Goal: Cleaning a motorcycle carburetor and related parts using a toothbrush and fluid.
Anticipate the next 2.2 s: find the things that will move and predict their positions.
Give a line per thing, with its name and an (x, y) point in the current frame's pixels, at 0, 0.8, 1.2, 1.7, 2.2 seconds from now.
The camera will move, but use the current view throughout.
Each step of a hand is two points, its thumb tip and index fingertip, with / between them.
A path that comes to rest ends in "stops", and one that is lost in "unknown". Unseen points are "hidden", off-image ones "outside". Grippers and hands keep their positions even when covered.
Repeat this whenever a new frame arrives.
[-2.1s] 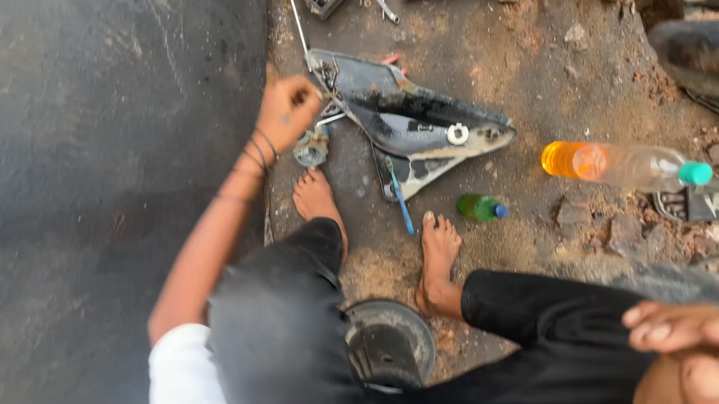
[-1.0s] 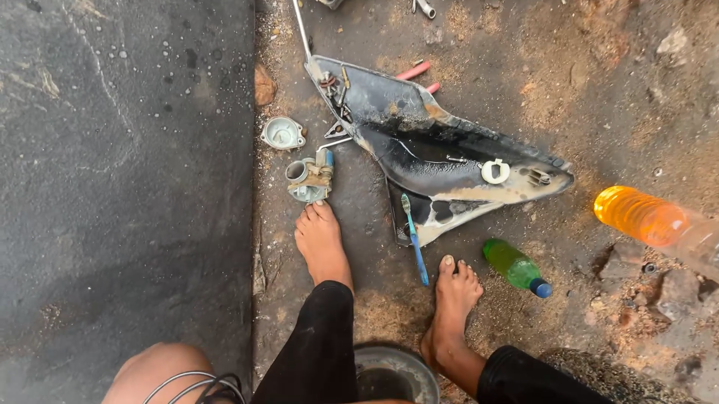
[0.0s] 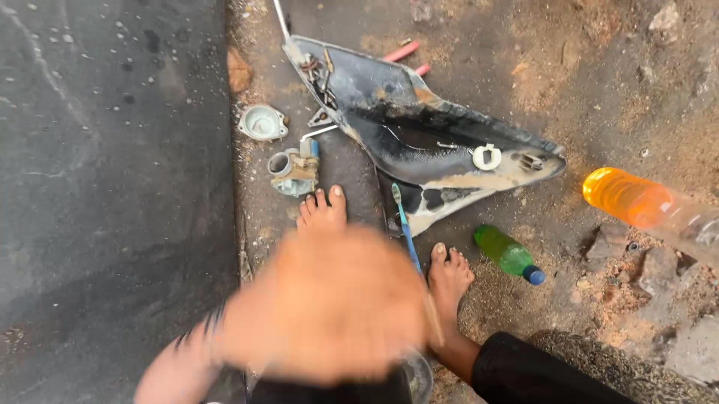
small brass carburetor jet: (434, 320) hidden hidden (408, 123) hidden
right hand: (455, 287)/(456, 270) (584, 323)/(563, 313) outside outside outside

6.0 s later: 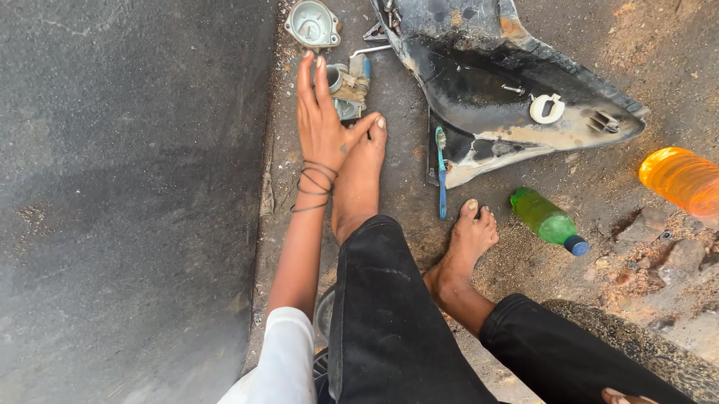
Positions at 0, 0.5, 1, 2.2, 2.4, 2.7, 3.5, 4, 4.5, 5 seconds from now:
metal carburetor body: (348, 88) (333, 105) (319, 104) (348, 96) (347, 100) (349, 111) (433, 153) (476, 168) (501, 151) (497, 139)
green bottle with blue cap: (547, 219) (547, 219) (547, 219) (547, 219) (547, 219) (547, 219) (561, 223) (648, 272) (669, 310) (660, 299)
left hand: (379, 111)/(318, 59) (353, 122)/(309, 71) (342, 111)/(294, 88) (375, 106)/(325, 79) (375, 107)/(325, 84) (376, 125)/(327, 93) (450, 179)/(432, 117) (474, 188)/(483, 141) (494, 176)/(511, 118) (492, 164)/(504, 105)

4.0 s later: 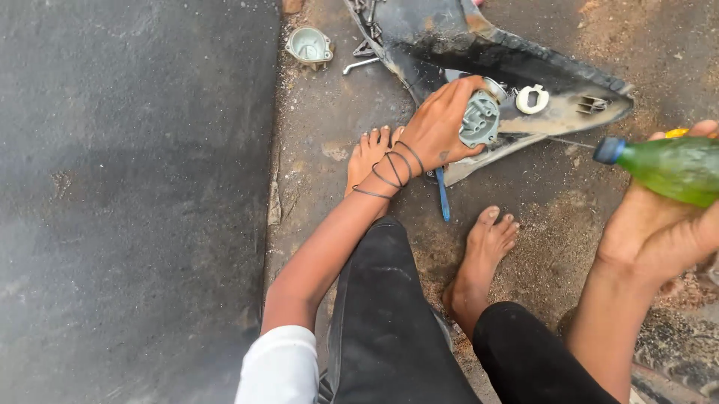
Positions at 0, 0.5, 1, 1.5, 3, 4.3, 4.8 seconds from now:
metal carburetor body: (480, 114) (502, 103) (497, 94) (497, 84) (493, 73) (449, 57) (438, 54)
green bottle with blue cap: (668, 167) (689, 186) (677, 174) (681, 174) (592, 192) stops
blue and teal toothbrush: (442, 191) (442, 191) (442, 191) (442, 191) (442, 191) (467, 158) (497, 89)
left hand: (482, 144)/(483, 87) (501, 135)/(508, 70) (498, 125)/(500, 62) (501, 116)/(498, 52) (493, 104)/(492, 43) (466, 81)/(441, 25) (455, 76)/(427, 26)
right hand: outside outside (713, 223)/outside outside (576, 208)/(541, 209) (476, 179)/(480, 159) (520, 126)/(513, 89)

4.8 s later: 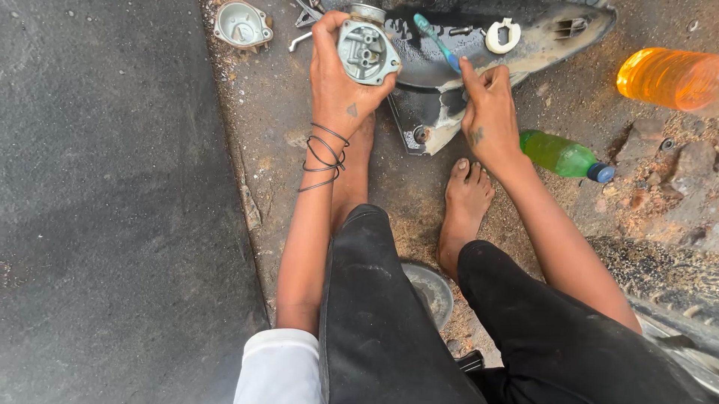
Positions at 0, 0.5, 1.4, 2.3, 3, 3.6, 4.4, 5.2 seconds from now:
metal carburetor body: (366, 48) (346, 55) (282, 94) (281, 94) (352, 39) (430, 35) (432, 33) (451, 59)
blue and teal toothbrush: (448, 54) (461, 58) (454, 65) (441, 73) (444, 35) (478, 49) (502, 48) (511, 54)
left hand: (392, 67)/(345, 19) (380, 70)/(323, 28) (323, 93)/(256, 78) (319, 92)/(256, 79) (378, 58)/(327, 8) (435, 65)/outside (445, 57)/outside (450, 91)/(456, 28)
right hand: (476, 99)/(462, 61) (478, 94)/(471, 65) (463, 102)/(461, 76) (454, 110)/(453, 88) (473, 102)/(463, 63) (498, 123)/(484, 86) (502, 108)/(485, 79) (512, 101)/(489, 81)

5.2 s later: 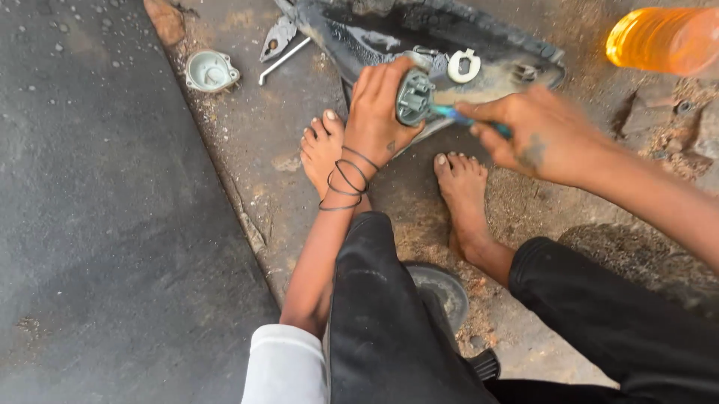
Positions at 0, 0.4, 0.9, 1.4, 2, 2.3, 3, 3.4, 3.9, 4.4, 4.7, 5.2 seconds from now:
metal carburetor body: (415, 93) (396, 92) (385, 92) (416, 92) (404, 84) (394, 86) (379, 67) (368, 85) (380, 47) (402, 29) (394, 39) (350, 59)
blue and teal toothbrush: (458, 116) (433, 109) (428, 105) (461, 117) (515, 116) (447, 124) (408, 115) (392, 123) (388, 93) (407, 59) (395, 88) (438, 67)
left hand: (419, 122)/(413, 65) (411, 116)/(386, 61) (407, 112)/(375, 65) (436, 121)/(409, 57) (426, 112)/(396, 49) (410, 111)/(392, 54) (402, 86)/(364, 37) (394, 100)/(348, 62) (400, 74)/(358, 16) (419, 55)/outside (408, 74)/(377, 4) (383, 78)/(330, 15)
right hand: (482, 134)/(458, 111) (483, 137)/(450, 106) (465, 122)/(435, 97) (524, 156)/(486, 113) (540, 157)/(521, 102) (504, 162)/(470, 118) (439, 170)/(421, 114) (433, 172)/(403, 123) (401, 144)/(401, 102) (405, 115)/(419, 63) (397, 136)/(403, 100) (456, 106)/(455, 71)

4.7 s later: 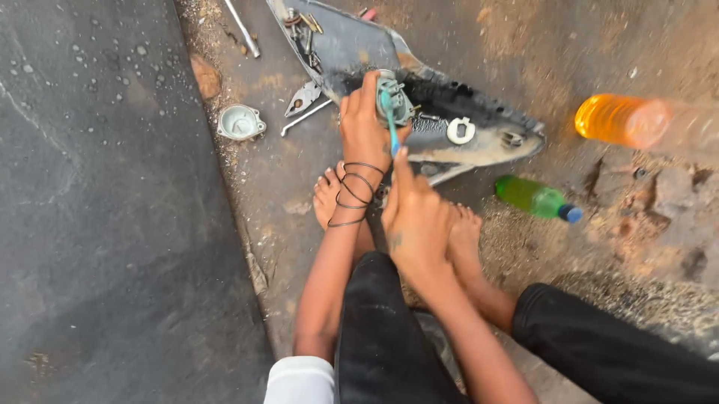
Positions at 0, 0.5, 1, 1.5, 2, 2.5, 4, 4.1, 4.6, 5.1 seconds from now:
metal carburetor body: (393, 99) (355, 117) (322, 142) (294, 138) (322, 156) (346, 142) (375, 150) (388, 155) (397, 154) (396, 147)
blue and teal toothbrush: (394, 139) (428, 123) (366, 153) (381, 170) (360, 172) (377, 160) (406, 180) (411, 172) (417, 162) (417, 158)
left hand: (406, 127)/(378, 72) (384, 131)/(339, 83) (349, 167)/(311, 101) (331, 165)/(292, 93) (354, 179)/(325, 114) (365, 167)/(348, 105) (392, 178)/(383, 121) (402, 187)/(390, 125) (403, 181)/(401, 126) (398, 167)/(403, 119)
right hand: (397, 180)/(402, 149) (445, 155)/(443, 127) (391, 175)/(381, 162) (398, 200)/(393, 178) (380, 211)/(370, 179) (387, 196)/(387, 168) (416, 211)/(415, 183) (419, 202)/(418, 177) (425, 196)/(426, 173) (420, 198)/(425, 171)

